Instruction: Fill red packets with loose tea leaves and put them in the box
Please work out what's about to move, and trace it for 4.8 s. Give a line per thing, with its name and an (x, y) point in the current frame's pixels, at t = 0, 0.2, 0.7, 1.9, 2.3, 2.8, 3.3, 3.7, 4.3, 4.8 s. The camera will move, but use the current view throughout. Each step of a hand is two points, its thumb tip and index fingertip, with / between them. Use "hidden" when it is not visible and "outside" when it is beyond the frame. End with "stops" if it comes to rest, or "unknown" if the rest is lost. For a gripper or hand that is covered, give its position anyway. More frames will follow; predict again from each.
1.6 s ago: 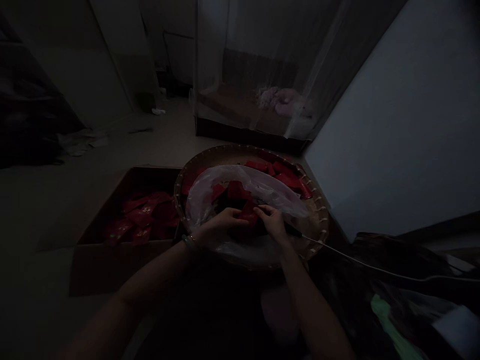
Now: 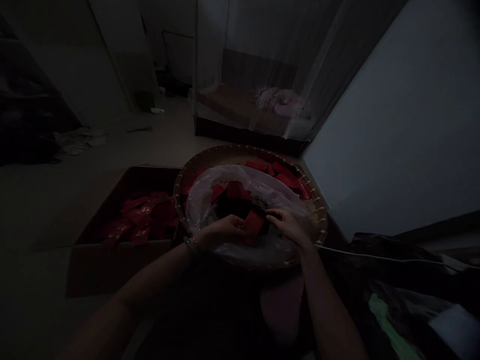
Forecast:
red foil tea packet: (253, 224) (253, 224) (253, 225) (256, 225) (163, 206) hidden hidden hidden hidden hidden
red foil tea packet: hidden hidden hidden hidden hidden (232, 190) (237, 191) (245, 213) stops
left hand: (251, 237)/(255, 233) (250, 236)/(254, 233) (249, 236)/(253, 235) (248, 231)/(251, 232) (207, 189)/(224, 186) (222, 195)/(232, 195) (223, 198)/(227, 198) (242, 218)/(244, 208) (242, 216)/(242, 205) (239, 212)/(238, 206)
right hand: (266, 216)/(263, 211) (267, 216)/(263, 212) (267, 217)/(263, 213) (266, 205)/(264, 215) (246, 198)/(243, 201) unknown

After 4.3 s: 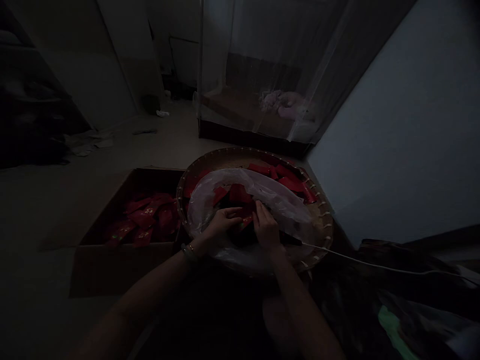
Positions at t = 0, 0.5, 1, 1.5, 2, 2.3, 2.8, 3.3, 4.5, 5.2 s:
red foil tea packet: (245, 217) (244, 218) (243, 222) (244, 221) (227, 208) stops
left hand: (244, 220)/(244, 208) (241, 216)/(241, 210) (238, 208)/(240, 205) (238, 226)/(245, 212) (229, 213)/(228, 199) stops
right hand: (254, 214)/(254, 201) (254, 213)/(253, 215) (249, 216)/(239, 216) (251, 214)/(240, 217) (257, 235)/(253, 228) (248, 241)/(242, 221) (230, 239)/(219, 223) (238, 243)/(227, 228) (232, 242)/(221, 232) (252, 235)/(245, 227)

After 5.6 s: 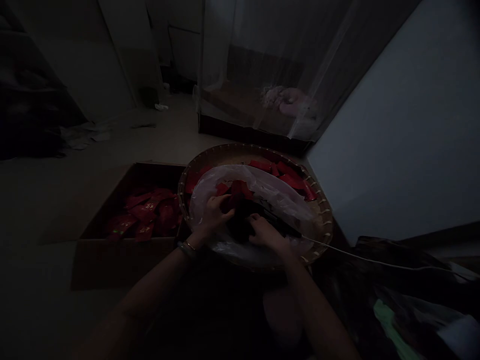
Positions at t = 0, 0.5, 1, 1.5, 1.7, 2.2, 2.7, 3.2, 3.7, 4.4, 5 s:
red foil tea packet: (227, 204) (230, 205) (241, 210) (241, 210) (241, 209) (240, 211) (237, 214) (238, 215) (238, 215) (240, 214) (246, 220)
left hand: (231, 208)/(230, 195) (234, 211)/(233, 197) (238, 219)/(241, 205) (238, 219)/(240, 205) (238, 219)/(239, 205) (238, 221)/(241, 206) (238, 222)/(241, 207) (237, 224)/(241, 210) (238, 223)/(241, 210) (240, 223)/(239, 206) (241, 229)/(242, 223)
right hand: (252, 236)/(244, 222) (255, 224)/(250, 219) (259, 210)/(255, 207) (251, 211)/(247, 202) (253, 210)/(249, 202) (252, 213)/(245, 207) (246, 214)/(242, 215) (245, 215)/(242, 212) (243, 220)/(240, 210) (245, 215)/(239, 208) (249, 204)/(249, 207)

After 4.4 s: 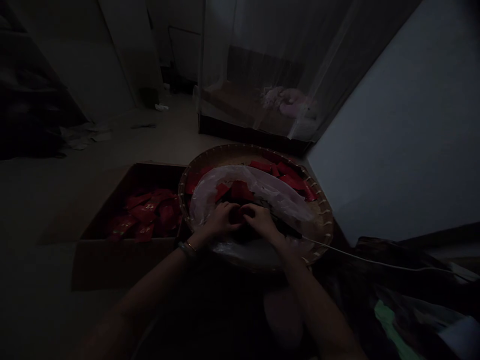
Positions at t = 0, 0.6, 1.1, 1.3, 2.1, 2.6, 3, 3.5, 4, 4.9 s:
red foil tea packet: (240, 215) (246, 220) (248, 219) (245, 217) (244, 217) (248, 220) (253, 227) stops
black corded heat sealer: (285, 227) (285, 227) (285, 227) (285, 227) (276, 220) (281, 219) (282, 224) (281, 224) (281, 224) (291, 235)
left hand: (240, 224)/(240, 207) (242, 229)/(243, 224) (241, 237)/(239, 233) (242, 233)/(243, 227) (239, 234)/(244, 224) (243, 238)/(248, 229) (246, 245)/(253, 238) (245, 245)/(252, 239) (245, 246)/(251, 239) (245, 242)/(249, 237)
right hand: (246, 215)/(240, 208) (249, 205)/(249, 208) (259, 197)/(254, 201) (255, 202)/(252, 203) (272, 227)/(270, 211) (272, 221)/(269, 211) (269, 220)/(266, 214) (268, 221)/(265, 215) (271, 225)/(267, 216) (266, 212)/(262, 212)

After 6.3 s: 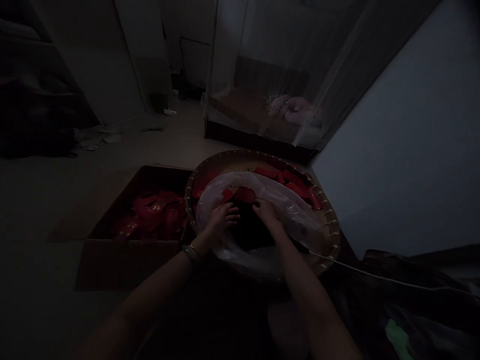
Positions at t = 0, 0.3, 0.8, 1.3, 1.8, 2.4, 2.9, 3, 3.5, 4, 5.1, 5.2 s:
red foil tea packet: (247, 196) (252, 215) (254, 217) (253, 215) (254, 220) (255, 223) (256, 226) (256, 227) (254, 232) (253, 234) (248, 223) (249, 223)
left hand: (231, 202)/(233, 204) (241, 216)/(242, 211) (247, 227)/(243, 219) (247, 227)/(243, 218) (247, 228)/(244, 220) (246, 221)/(245, 217) (245, 214)/(249, 214) (243, 213)/(247, 211) (246, 234)/(255, 218) (245, 237)/(256, 222) (242, 234)/(247, 223) (242, 232)/(246, 225)
right hand: (254, 205)/(250, 204) (264, 219)/(258, 216) (265, 217)/(266, 205) (262, 220)/(269, 204) (266, 217)/(267, 217) (267, 221)/(269, 228) (266, 226)/(255, 224) (269, 223)/(257, 222) (261, 229)/(251, 228) (264, 225)/(253, 231) (252, 225)/(252, 225) (253, 225)/(252, 222)

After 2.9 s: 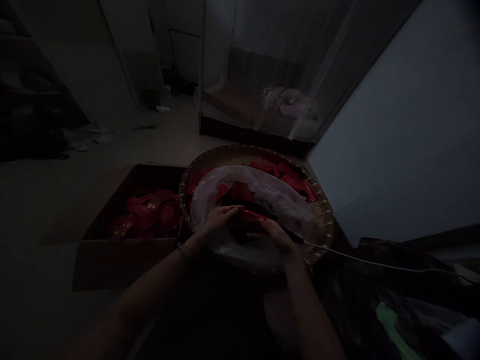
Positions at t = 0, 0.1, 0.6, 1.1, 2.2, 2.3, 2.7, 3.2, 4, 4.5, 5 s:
red foil tea packet: (251, 220) (251, 221) (249, 226) (249, 228) (244, 217) (244, 217) (247, 215) (246, 217) (250, 218) (249, 221) (240, 216)
left hand: (240, 209)/(244, 208) (237, 208)/(241, 205) (241, 228)/(249, 212) (240, 231)/(251, 215) (238, 228)/(242, 217) (238, 227)/(242, 219) (235, 219)/(235, 222) (239, 225)/(239, 226) (241, 229)/(247, 208) (237, 225)/(244, 214) (238, 223)/(241, 211)
right hand: (259, 219)/(250, 217) (263, 216)/(251, 216) (255, 222)/(246, 222) (258, 218)/(247, 225) (247, 219)/(248, 219) (248, 219)/(248, 217) (251, 218)/(250, 211) (251, 215)/(251, 216) (255, 210)/(246, 212) (258, 212)/(246, 221) (261, 243)/(252, 224)

